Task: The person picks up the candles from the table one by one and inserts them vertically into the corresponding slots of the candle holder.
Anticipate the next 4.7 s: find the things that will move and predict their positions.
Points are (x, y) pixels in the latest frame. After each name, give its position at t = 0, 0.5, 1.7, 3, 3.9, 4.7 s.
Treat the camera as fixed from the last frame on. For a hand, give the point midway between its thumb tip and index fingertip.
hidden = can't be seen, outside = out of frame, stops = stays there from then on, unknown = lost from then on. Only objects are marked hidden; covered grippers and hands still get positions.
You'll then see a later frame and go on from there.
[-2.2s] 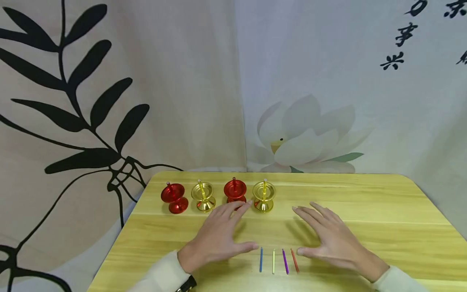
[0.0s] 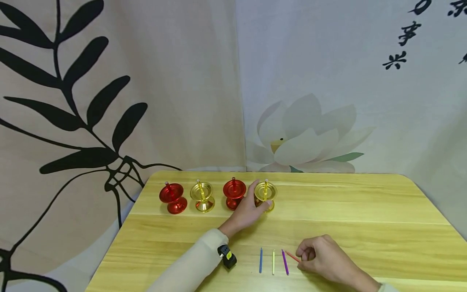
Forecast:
gold candle holder: (265, 195) (268, 196) (279, 199) (285, 202) stops
orange-red candle: (294, 257) (295, 255) (293, 193) (290, 181) stops
left hand: (260, 190) (264, 191) (275, 194) (281, 197) stops
right hand: (293, 264) (297, 259) (288, 199) (283, 184) stops

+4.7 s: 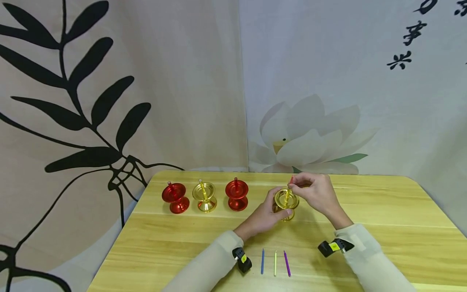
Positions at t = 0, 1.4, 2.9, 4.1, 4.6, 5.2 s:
gold candle holder: (287, 202) (287, 203) (322, 203) stops
red candle holder: (237, 195) (237, 195) (238, 194) (263, 198) (271, 200) (276, 199)
orange-red candle: (292, 182) (291, 184) (324, 181) stops
purple candle: (287, 264) (287, 264) (287, 264) (285, 261) (286, 264) (290, 254)
left hand: (283, 197) (261, 204) (234, 188) (259, 193) (268, 194) (273, 194)
right hand: (285, 186) (279, 197) (320, 198) (282, 267) (286, 267) (292, 259)

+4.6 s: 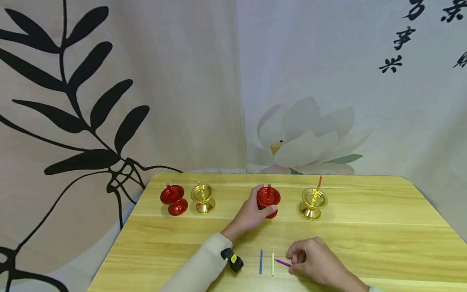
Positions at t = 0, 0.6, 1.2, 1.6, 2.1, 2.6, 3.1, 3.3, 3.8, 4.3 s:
red candle holder: (269, 200) (273, 200) (277, 199) (279, 199) (280, 200) stops
purple candle: (284, 264) (288, 254) (289, 223) (289, 201) (289, 181) stops
left hand: (265, 195) (270, 195) (274, 194) (276, 193) (278, 194) stops
right hand: (284, 267) (290, 258) (288, 230) (284, 206) (282, 185) (280, 181) (279, 182) (279, 182) (281, 184) (287, 210)

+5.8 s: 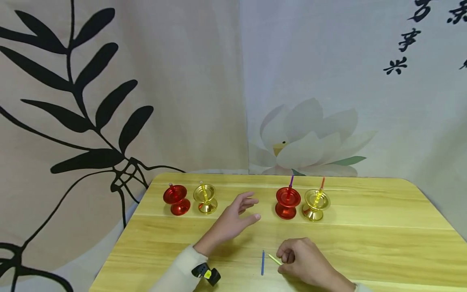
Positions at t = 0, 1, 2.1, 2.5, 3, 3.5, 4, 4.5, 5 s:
gold candle holder: (206, 198) (206, 198) (219, 197) (232, 199) (243, 199) (250, 200) (255, 200) (259, 200) (261, 201)
pale yellow candle: (276, 260) (277, 258) (280, 245) (278, 235) (274, 225) (271, 214) (268, 196) (265, 180) (265, 177)
left hand: (253, 202) (196, 194) (215, 193) (229, 195) (242, 195) (249, 195) (254, 195) (258, 196) (260, 196)
right hand: (274, 266) (280, 264) (281, 252) (278, 244) (275, 233) (268, 221) (263, 203) (259, 184) (259, 181)

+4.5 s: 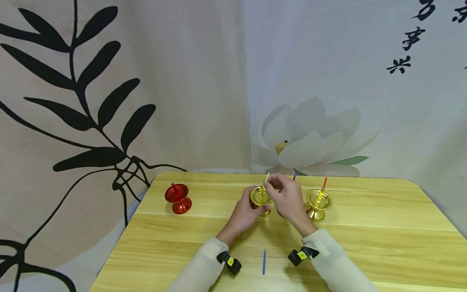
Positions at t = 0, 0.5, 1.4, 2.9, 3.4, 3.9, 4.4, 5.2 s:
left hand: (260, 195) (261, 196) (261, 196) (256, 194) (224, 199) (175, 191) (169, 192) (182, 193)
right hand: (261, 183) (260, 180) (260, 183) (258, 268) (261, 268) (263, 267) (267, 266) (270, 263)

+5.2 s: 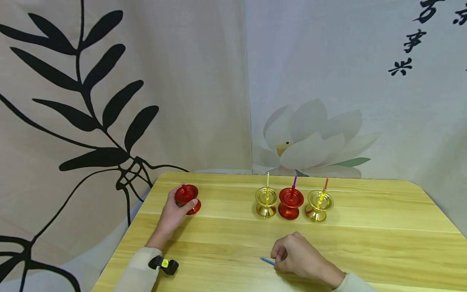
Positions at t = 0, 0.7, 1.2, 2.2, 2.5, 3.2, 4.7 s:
red candle holder: (188, 198) (206, 200) (220, 201) (230, 200) (233, 200) stops
blue candle: (269, 261) (266, 255) (261, 241) (249, 214) (246, 200) (239, 179) (238, 180)
left hand: (184, 193) (203, 195) (217, 196) (229, 194) (233, 194) (237, 195) (238, 195)
right hand: (271, 263) (268, 259) (262, 247) (246, 219) (242, 207) (233, 182) (232, 183)

